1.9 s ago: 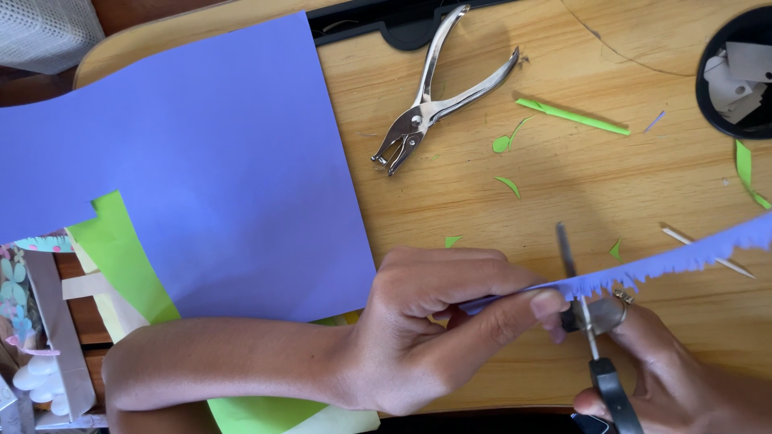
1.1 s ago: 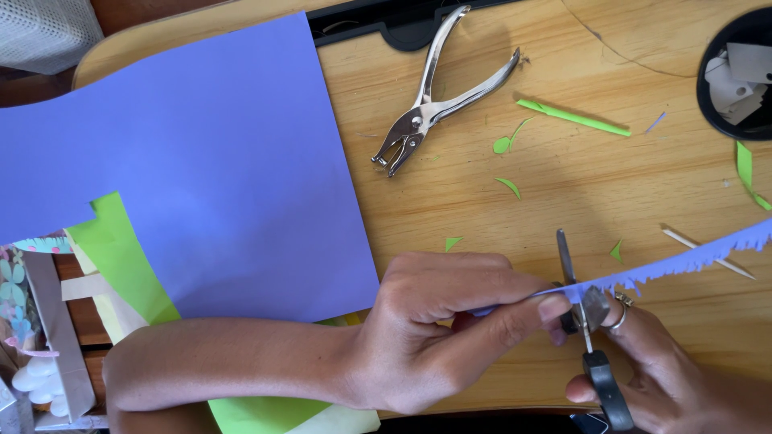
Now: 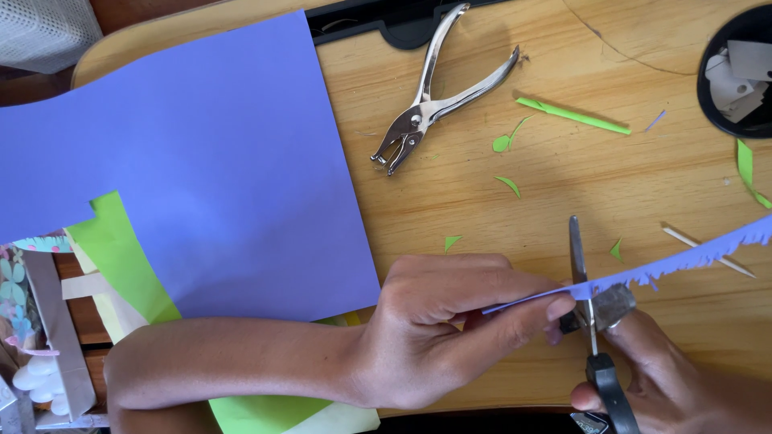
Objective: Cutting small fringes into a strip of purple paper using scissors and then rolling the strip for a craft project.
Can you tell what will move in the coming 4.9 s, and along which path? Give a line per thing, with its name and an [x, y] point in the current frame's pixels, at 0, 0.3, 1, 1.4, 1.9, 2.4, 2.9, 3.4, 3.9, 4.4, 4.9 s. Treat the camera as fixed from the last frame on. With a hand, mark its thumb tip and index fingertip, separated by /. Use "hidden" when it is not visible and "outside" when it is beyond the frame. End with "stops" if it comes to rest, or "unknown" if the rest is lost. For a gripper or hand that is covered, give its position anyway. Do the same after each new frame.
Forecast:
fringed purple paper strip: [661, 268] [658, 269] [657, 274] [659, 285] [655, 286] [670, 272] [674, 269] [673, 270] [673, 273] [675, 278] [678, 277]
left hand: [553, 317]/[569, 305] [549, 314]/[566, 300] [544, 314]/[566, 299] [549, 321]/[567, 300] [545, 319]/[566, 303] [547, 316]/[550, 310] [547, 311]/[560, 313] [548, 311]/[557, 312] [543, 313]/[556, 308] [543, 316]/[555, 308] [541, 318]/[559, 313]
right hand: [585, 400]/[549, 318] [572, 385]/[556, 312] [586, 406]/[548, 312] [577, 398]/[545, 300] [577, 407]/[561, 308] [573, 378]/[556, 319] [590, 398]/[568, 288] [581, 396]/[567, 291] [567, 382]/[557, 298] [583, 408]/[564, 294] [583, 409]/[558, 308]

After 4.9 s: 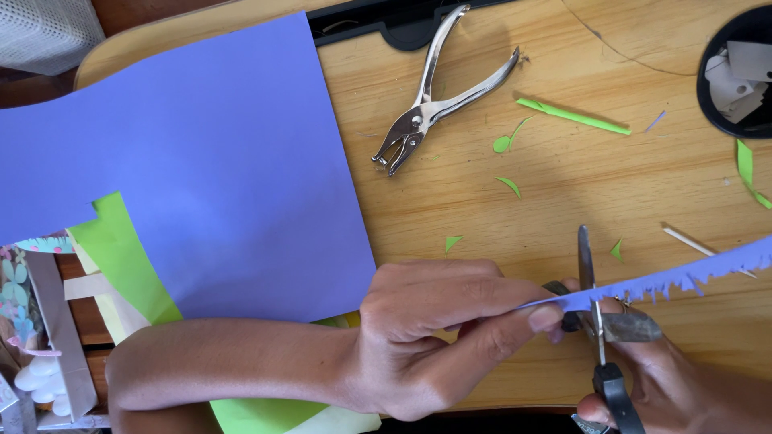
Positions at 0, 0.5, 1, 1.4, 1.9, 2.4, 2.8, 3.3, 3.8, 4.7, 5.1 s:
black-handled scissors: [600, 335] [598, 331] [595, 329] [594, 327] [593, 330] [593, 331] [590, 325] [586, 336] stops
right hand: [584, 409]/[559, 308] [588, 403]/[557, 316] [583, 394]/[562, 291] [570, 380]/[559, 301] [584, 395]/[557, 297] [581, 399]/[558, 295] [571, 387]/[555, 299] [581, 404]/[552, 313] [567, 383]/[549, 309] [580, 402]/[551, 330] [574, 398]/[549, 328]

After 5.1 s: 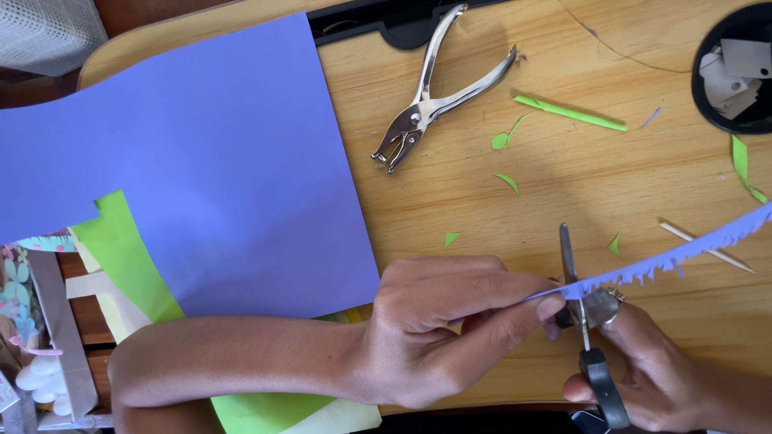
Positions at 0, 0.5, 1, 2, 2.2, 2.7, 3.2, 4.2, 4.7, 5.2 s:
black-handled scissors: [584, 325] [572, 326] [580, 327] [567, 300] [566, 299] [570, 304] [569, 315] [570, 311] [577, 321] [574, 316]
fringed purple paper strip: [671, 259] [749, 292] outside outside outside outside outside outside outside outside
left hand: [544, 307]/[561, 302] [553, 351]/[575, 352] [572, 375]/[584, 370] [573, 366]/[563, 371] [575, 363]/[569, 364] [571, 357]/[576, 355] [579, 359]/[576, 366] [596, 383]/[594, 397] [575, 355]/[574, 356] [576, 357]/[579, 357]
right hand: [573, 391]/[547, 323] [572, 411]/[526, 304] [574, 413]/[531, 337] [552, 371]/[530, 325] [553, 374]/[532, 322] [560, 383]/[527, 318] [562, 399]/[528, 319] [550, 377]/[529, 316] [575, 410]/[531, 316] [566, 395]/[530, 317]

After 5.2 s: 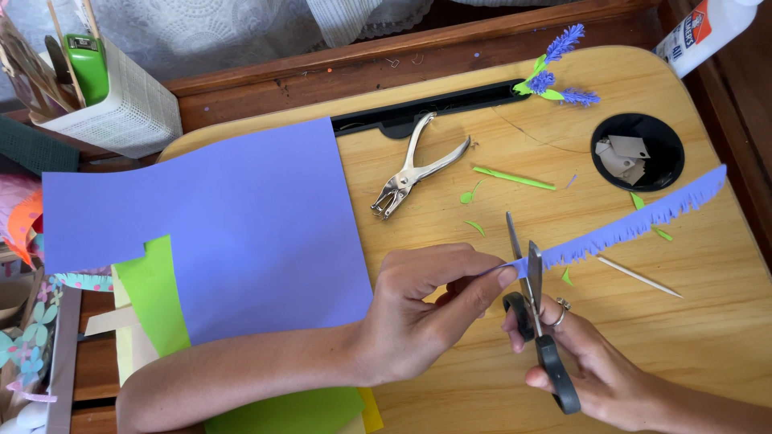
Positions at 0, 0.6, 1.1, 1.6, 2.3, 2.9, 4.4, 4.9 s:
right hand: [534, 376]/[502, 326] [522, 364]/[506, 331] [530, 374]/[502, 327] [538, 382]/[503, 327] [532, 369]/[506, 326] [530, 369]/[507, 327] [539, 381]/[503, 323] [535, 379]/[500, 318]

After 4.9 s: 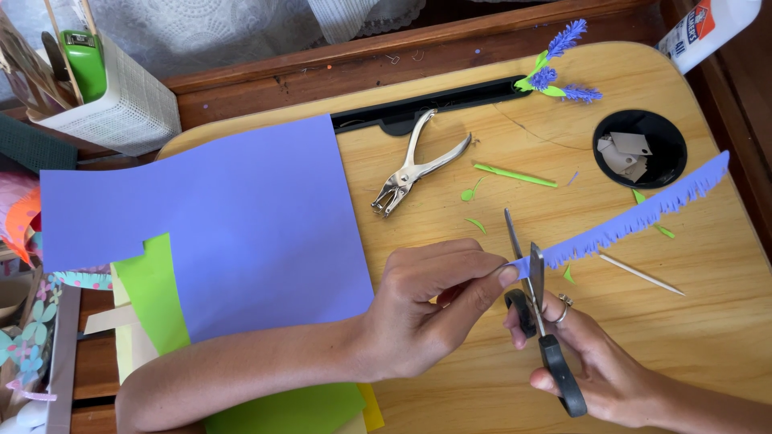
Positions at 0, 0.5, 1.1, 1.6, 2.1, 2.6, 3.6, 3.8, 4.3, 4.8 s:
black-handled scissors: [537, 311] [536, 309] [533, 306] [500, 276] [493, 314] stops
fringed purple paper strip: [627, 223] [629, 222] [633, 223] [584, 83] [600, 226] [521, 275] [517, 262] [525, 262] [519, 269] [521, 274]
left hand: [509, 271]/[512, 291] [509, 275]/[515, 287] [507, 274]/[509, 287] [415, 164]/[436, 204] [464, 210]/[472, 252] [508, 264]/[487, 293] [526, 286]/[524, 247] [504, 266]/[525, 247] [507, 255]/[519, 249] [514, 259]/[518, 254]
right hand: [537, 377]/[501, 317] [535, 373]/[503, 320] [524, 365]/[508, 328] [558, 326]/[561, 265] [551, 347]/[541, 314] [543, 282]/[534, 259] [535, 267]/[544, 251] [537, 262]/[540, 247] [523, 288]/[527, 247] [527, 265]/[525, 259]

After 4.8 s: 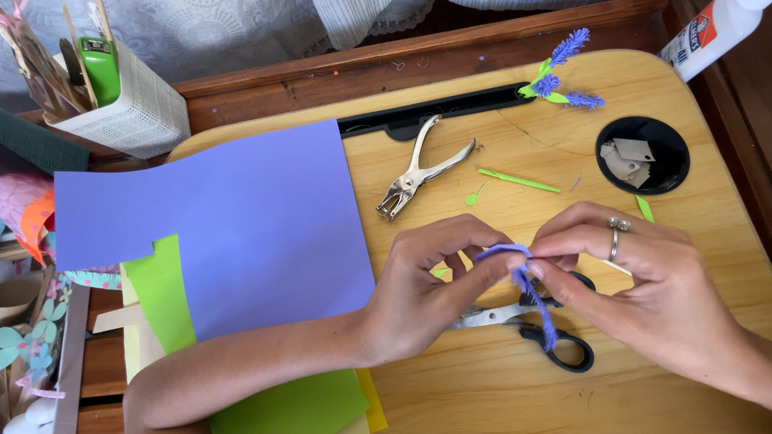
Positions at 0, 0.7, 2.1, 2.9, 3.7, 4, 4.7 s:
fringed purple paper strip: [523, 277] [535, 286] [524, 256] [522, 266] [517, 260] [501, 236] [473, 207]
left hand: [516, 262]/[521, 258] [511, 267]/[515, 244] [521, 276]/[517, 261] [510, 257]/[519, 255] [506, 256]/[512, 249] [493, 228]/[493, 221] [486, 213]/[492, 208]
right hand: [530, 269]/[528, 263] [541, 260]/[530, 249] [528, 266]/[532, 248] [541, 267]/[539, 246] [516, 277]/[515, 257] [519, 273]/[511, 256] [529, 252]/[520, 235]

